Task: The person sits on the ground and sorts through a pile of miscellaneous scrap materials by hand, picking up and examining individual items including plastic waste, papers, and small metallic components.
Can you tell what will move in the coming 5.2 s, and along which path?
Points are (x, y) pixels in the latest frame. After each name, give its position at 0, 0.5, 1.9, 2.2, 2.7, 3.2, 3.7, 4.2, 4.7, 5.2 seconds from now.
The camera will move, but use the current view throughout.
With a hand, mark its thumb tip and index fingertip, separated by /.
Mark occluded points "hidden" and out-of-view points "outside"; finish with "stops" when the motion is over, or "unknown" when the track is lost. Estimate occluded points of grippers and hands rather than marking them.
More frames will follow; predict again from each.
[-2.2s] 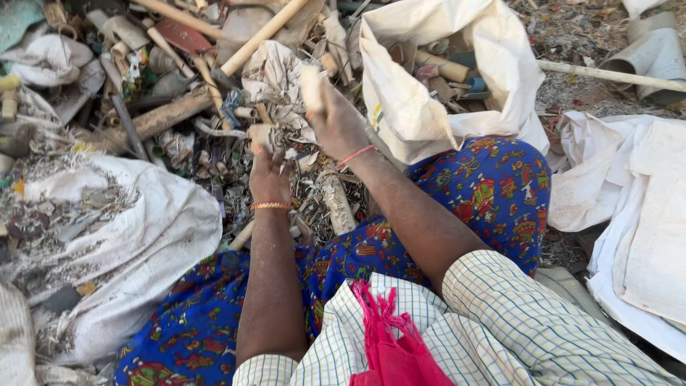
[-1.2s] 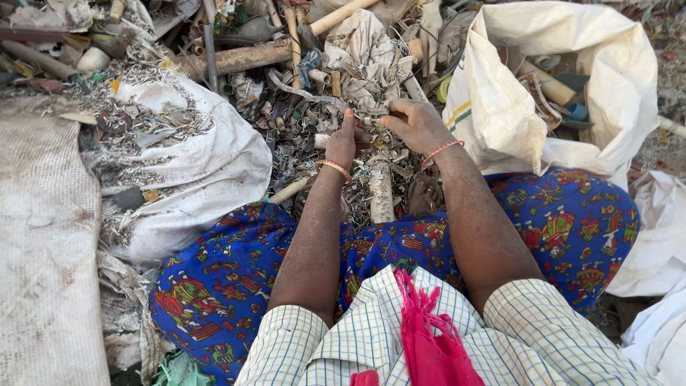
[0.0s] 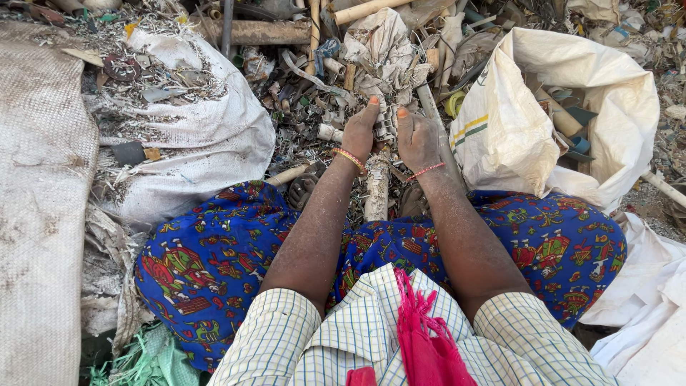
small grey plastic electrical component: (386, 121) (392, 118) (399, 116) (403, 117) (396, 103) (393, 105) (390, 107) (395, 103) stops
left hand: (373, 100)/(382, 125) (377, 97)/(390, 116) (389, 103)/(385, 117) (391, 105)/(397, 113) (392, 118)/(386, 104) (391, 120)/(385, 98) (384, 111)/(376, 87) (391, 118)/(386, 90) stops
right hand: (404, 111)/(404, 129) (416, 110)/(402, 128) (422, 96)/(404, 113) (433, 97)/(410, 102) (411, 97)/(401, 101) (407, 105)/(398, 104) (400, 115)/(399, 93) (404, 115)/(398, 101) (401, 113)/(395, 106) (406, 110)/(402, 101)

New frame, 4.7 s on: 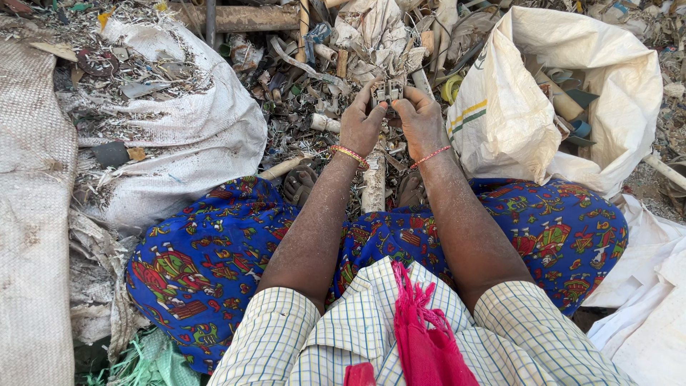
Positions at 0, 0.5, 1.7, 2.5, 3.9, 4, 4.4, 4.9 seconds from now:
small grey plastic electrical component: (390, 91) (391, 91) (399, 87) (394, 107) (393, 98) (394, 101) (395, 98) (389, 101)
left hand: (383, 106)/(377, 77) (385, 104)/(376, 77) (390, 109)/(385, 87) (384, 96)/(385, 99) (395, 116)/(387, 89) (397, 120)/(390, 89) (386, 99)/(378, 90) (380, 112)/(374, 95)
right hand: (396, 101)/(389, 94) (400, 98)/(396, 88) (395, 94)/(404, 69) (414, 83)/(408, 97) (419, 86)/(396, 87) (410, 88)/(394, 85) (408, 94)/(399, 81) (389, 107)/(391, 90)

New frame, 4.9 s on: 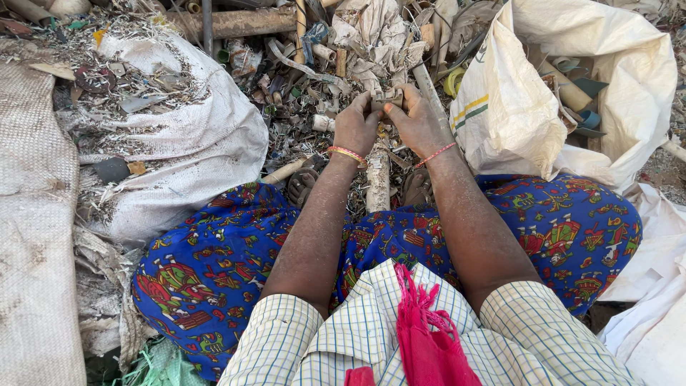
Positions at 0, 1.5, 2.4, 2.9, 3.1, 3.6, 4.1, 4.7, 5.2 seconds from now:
small grey plastic electrical component: (387, 101) (388, 110) (380, 112) (375, 114) (478, 46) hidden hidden hidden hidden
left hand: (378, 113)/(372, 96) (376, 93)/(381, 110) (390, 92)/(376, 109) (346, 87)/(366, 99) (348, 91)/(365, 100) (352, 102)/(349, 113) (363, 153)/(354, 154) (350, 171)/(347, 165) (353, 173)/(352, 169)
right hand: (387, 107)/(389, 90) (399, 88)/(396, 96) (403, 90)/(378, 105) (388, 97)/(380, 110) (509, 58)/(480, 44) (389, 145)/(388, 141) (388, 153)/(389, 145) (386, 157)/(387, 149) (381, 161)/(384, 148)

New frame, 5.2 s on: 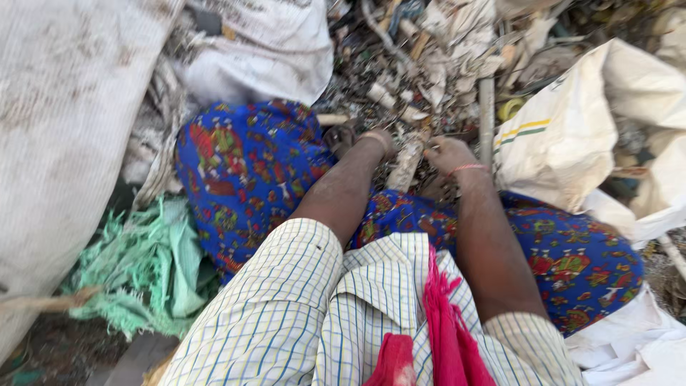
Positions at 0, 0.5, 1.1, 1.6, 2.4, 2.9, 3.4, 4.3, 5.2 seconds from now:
bunch of lavender plastic strips: hidden hidden hidden (358, 83) (467, 115) (450, 93) (463, 86) (451, 86) (452, 76)
left hand: (386, 155)/(385, 152) (370, 132)/(368, 130) (354, 108)/(340, 97) (382, 114)/(374, 105) (470, 88)/(461, 84) (458, 49)/(454, 55) (468, 64)/(461, 56) (450, 63)/(461, 52) (467, 63)/(458, 67)
right hand: (422, 152)/(429, 141) (408, 162)/(416, 153) (415, 162)/(421, 156) (412, 165)/(419, 159) (458, 126)/(458, 123) (465, 110)/(438, 112) (460, 110)/(454, 116) (460, 112)/(438, 116) (454, 117)/(450, 118)

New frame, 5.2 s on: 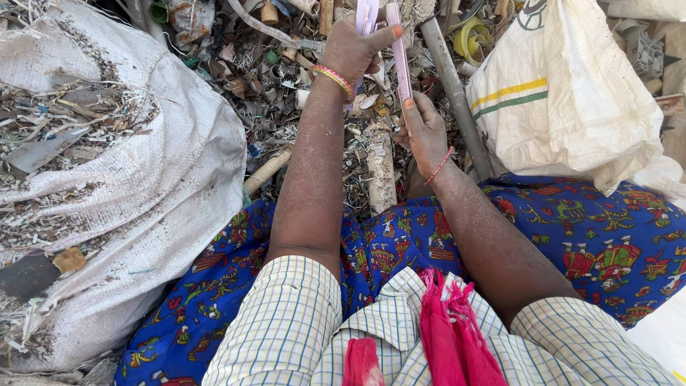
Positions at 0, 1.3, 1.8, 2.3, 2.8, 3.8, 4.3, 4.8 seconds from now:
bunch of lavender plastic strips: (386, 48) (392, 69) (392, 67) (416, 74) (428, 79) (426, 78) (417, 77) (402, 74)
left hand: (402, 31)/(388, 33) (406, 49)/(417, 23) (415, 38)/(415, 25) (407, 31)/(425, 39) (416, 52)/(433, 49) (426, 58)/(428, 61) (407, 26)/(425, 33) (397, 26)/(424, 44)
right hand: (409, 102)/(403, 96) (414, 101)/(389, 114) (411, 99)/(391, 107) (432, 92)/(414, 96) (424, 97)/(416, 89) (409, 102)/(408, 101) (423, 96)/(400, 107) (393, 113)/(394, 129)

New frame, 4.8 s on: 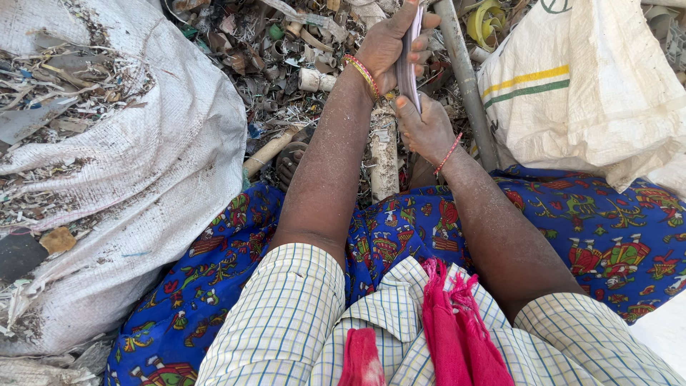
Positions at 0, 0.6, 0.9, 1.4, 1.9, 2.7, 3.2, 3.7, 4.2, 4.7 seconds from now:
bunch of lavender plastic strips: (411, 56) (438, 19) outside (639, 82) (639, 82) (639, 82) (639, 82) (639, 82) hidden hidden
open white woven sack with yellow and green stripes: (596, 86) (596, 86) (596, 86) (596, 86) (615, 70) (614, 63) (593, 73) stops
left hand: (409, 2)/(436, 23) (447, 21)/(449, 34) outside (623, 173)/(678, 108) (557, 172)/(557, 158) (601, 98)/(616, 77) (357, 105)/(337, 98) (313, 90)/(301, 76) (324, 111)/(304, 70) (332, 108)/(305, 72)
right hand: (400, 97)/(400, 115) (433, 60)/(411, 78) (472, 62)/(458, 34) (418, 72)/(416, 65) (387, 105)/(394, 86) (452, 79)/(430, 64) (396, 93)/(395, 82) (380, 153)/(384, 139) (376, 160)/(380, 144) (371, 164)/(373, 148)

